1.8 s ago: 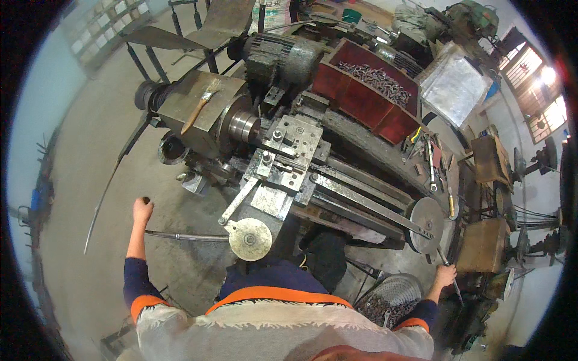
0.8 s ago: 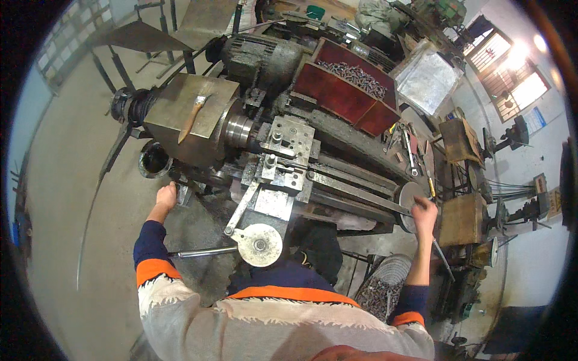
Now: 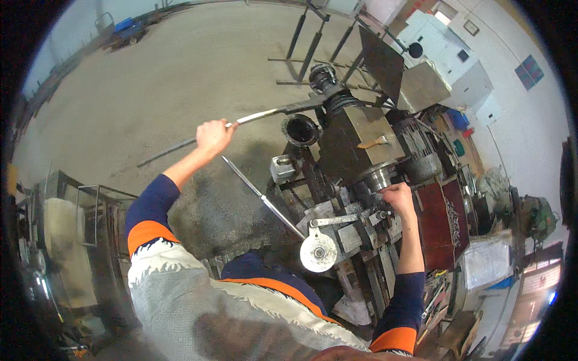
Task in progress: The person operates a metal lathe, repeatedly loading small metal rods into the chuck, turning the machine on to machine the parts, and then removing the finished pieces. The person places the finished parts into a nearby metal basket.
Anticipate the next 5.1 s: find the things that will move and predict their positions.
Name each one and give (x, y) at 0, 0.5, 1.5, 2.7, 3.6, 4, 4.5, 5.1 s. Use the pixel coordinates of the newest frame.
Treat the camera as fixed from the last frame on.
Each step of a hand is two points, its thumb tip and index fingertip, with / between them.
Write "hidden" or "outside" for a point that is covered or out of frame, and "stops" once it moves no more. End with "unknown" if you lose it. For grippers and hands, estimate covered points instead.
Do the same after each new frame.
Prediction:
long steel chuck lever: (226, 125) (289, 130) (289, 130) (289, 130) (257, 85) (258, 93) stops
small metal rod: (382, 190) (390, 199) (382, 214) (378, 193) (384, 196) (382, 192) stops
left hand: (237, 126)/(222, 130) (324, 147)/(320, 154) (382, 206)/(379, 219) (238, 124)/(241, 112) (221, 83)/(222, 80) (266, 139)/(269, 135) (271, 152)/(274, 152) (230, 148)/(228, 149)
right hand: (383, 192)/(386, 194) (387, 225)/(389, 203) (373, 236)/(381, 218) (381, 197)/(380, 195) (382, 204)/(382, 196) (375, 271)/(389, 248) (404, 323)/(411, 300) outside

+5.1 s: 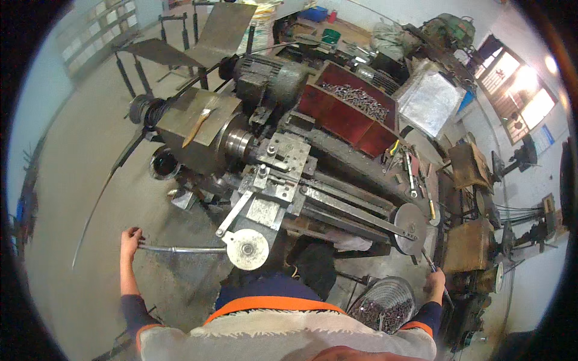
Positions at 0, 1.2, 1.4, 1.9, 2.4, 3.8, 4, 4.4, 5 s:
long steel chuck lever: (109, 178) (109, 178) (109, 178) (109, 178) (109, 178) (109, 178) (109, 178) (109, 178) (113, 191)
chrome cross-slide lever with pale disc: (183, 250) (180, 240) (179, 241) (191, 229) (198, 211) (194, 208) stops
steel carriage lever with grey disc: (437, 278) (416, 288) (415, 284) (433, 274) (417, 289) (442, 270) stops
left hand: (140, 230)/(141, 230) (136, 215)/(136, 211) (133, 216)/(133, 213) (148, 198)/(149, 201) (166, 171)/(165, 173) (178, 193)/(167, 195) (188, 198)/(185, 197) (183, 200)/(178, 199) (116, 200)/(106, 205)
right hand: (430, 274)/(435, 270) (411, 293)/(414, 294) (412, 289)/(417, 288) (430, 270)/(434, 272) (414, 288)/(416, 291) (404, 280)/(411, 277) (411, 275)/(416, 270) (389, 208)/(391, 192) (255, 161)/(257, 153)

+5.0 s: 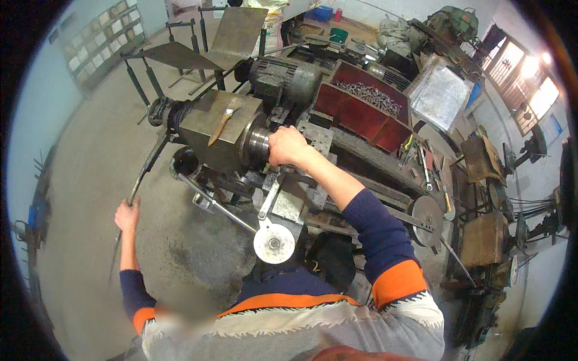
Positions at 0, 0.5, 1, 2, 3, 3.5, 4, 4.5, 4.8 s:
long steel chuck lever: (135, 191) (152, 198) stops
small metal rod: (272, 146) (290, 174) (344, 217) (376, 161) hidden hidden hidden hidden hidden
small metal rod: hidden hidden hidden hidden hidden (421, 298) (350, 224) (308, 210) (283, 171)
left hand: (137, 200)/(126, 205) (186, 200)/(182, 188) (339, 224)/(348, 212) (272, 199)/(273, 189) (231, 197)/(236, 189) (234, 199)/(236, 191) (306, 202)/(301, 199) (306, 213)/(297, 215) (255, 184)/(251, 177)
right hand: (278, 158)/(279, 151) (306, 200)/(290, 181) (351, 243)/(336, 228) (384, 164)/(377, 161) (410, 308)/(413, 306) (408, 303)/(413, 300) (350, 250)/(351, 229) (317, 232)/(306, 220) (296, 181)/(286, 173)

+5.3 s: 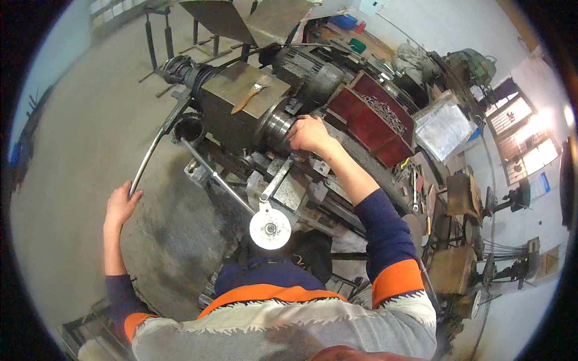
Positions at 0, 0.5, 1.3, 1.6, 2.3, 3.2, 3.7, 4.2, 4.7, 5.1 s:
long steel chuck lever: (141, 171) (120, 144) (131, 131) stops
chrome cross-slide lever with pale disc: (217, 178) (217, 178) (217, 178) (217, 178) (223, 185) (221, 184) (210, 202) (202, 210) (206, 208) (203, 221)
steel carriage lever with grey disc: (429, 284) (429, 284) (429, 284) (427, 270) (409, 295) (402, 295) (419, 290) (405, 295) (409, 294) (425, 282)
left hand: (139, 190)/(131, 187) (103, 161)/(103, 161) (184, 170)/(185, 164) (179, 171)/(176, 164) (191, 139)/(191, 142) (188, 139)/(190, 144) (156, 171)/(154, 169) (143, 196)/(137, 190) (144, 192)/(139, 188) (135, 205)/(134, 206)
right hand: (298, 145)/(292, 139) (300, 146)/(300, 142) (397, 224)/(397, 212) (419, 265)/(424, 260) (405, 294)/(408, 296) (397, 297)/(400, 299) (414, 286)/(418, 290) (400, 297)/(402, 304) (406, 295)/(407, 300) (421, 282)/(423, 284)

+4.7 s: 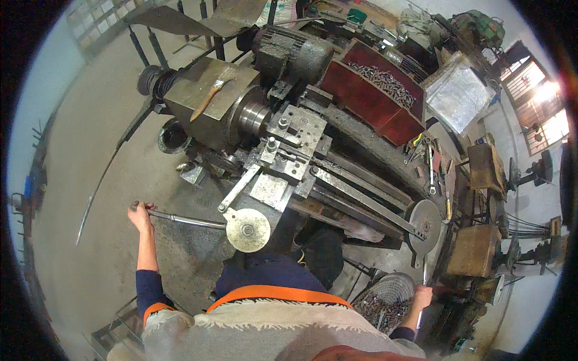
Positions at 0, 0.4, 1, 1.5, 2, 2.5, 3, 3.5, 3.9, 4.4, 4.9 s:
long steel chuck lever: (114, 155) (114, 155) (114, 155) (114, 155) (111, 164) (133, 177) (123, 181) (123, 181) (129, 179) (115, 156) (114, 155)
chrome cross-slide lever with pale disc: (185, 219) (184, 232) stops
steel carriage lever with grey disc: (424, 287) (443, 273) (443, 282) stops
small metal rod: (269, 122) (269, 122) (269, 122) (269, 122) (268, 121) (271, 123) (261, 144) (271, 126) stops
left hand: (142, 204)/(138, 200) (136, 217)/(136, 218) (193, 170)/(187, 170) (188, 175)/(184, 170) (103, 181)/(99, 184) (137, 192)/(128, 198) (254, 140)/(267, 149) (192, 151)/(191, 142) (132, 204)/(125, 200) (102, 176)/(102, 173) (157, 158)/(155, 151)
right hand: (423, 285)/(425, 290) (440, 269)/(443, 271) (406, 282)/(413, 280) (421, 224)/(426, 214) (273, 126)/(271, 122) (274, 125)/(272, 119) (270, 166)/(261, 154) (280, 132)/(280, 126) (273, 128)/(274, 125) (275, 130)/(277, 126) (326, 140)/(321, 124)

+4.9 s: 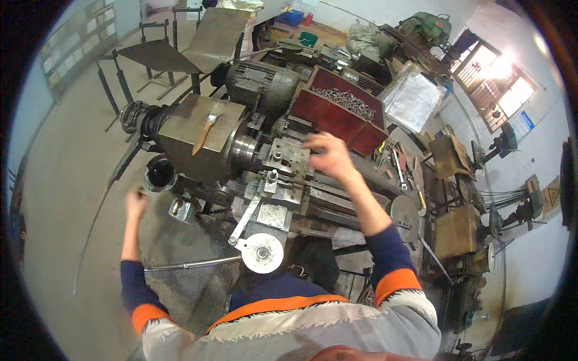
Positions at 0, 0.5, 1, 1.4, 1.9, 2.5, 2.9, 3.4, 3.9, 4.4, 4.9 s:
chrome cross-slide lever with pale disc: (191, 264) (191, 264) (195, 265) (192, 260) (190, 253) (200, 241) (203, 220) (200, 220) (203, 217) stops
steel carriage lever with grey disc: (436, 260) (436, 260) (432, 256) (418, 269) (415, 271) (431, 258) (420, 268) (425, 266) (438, 253) stops
left hand: (145, 198)/(141, 191) (166, 212)/(165, 210) (143, 252)/(142, 251) (135, 240)/(134, 239) (134, 228)/(133, 224) (145, 213)/(140, 211) (162, 180)/(159, 177) (159, 182)/(156, 179) (158, 181)/(153, 180) (179, 208)/(173, 210) (174, 209)/(169, 205)
right hand: (312, 160)/(305, 147) (413, 229)/(414, 222) (427, 254)/(429, 251) (414, 272)/(418, 271) (410, 273)/(414, 273) (426, 256)/(429, 257) (416, 269)/(420, 272) (419, 266)/(423, 268) (423, 253)/(435, 245) (374, 268)/(378, 259) (374, 256)/(363, 244)

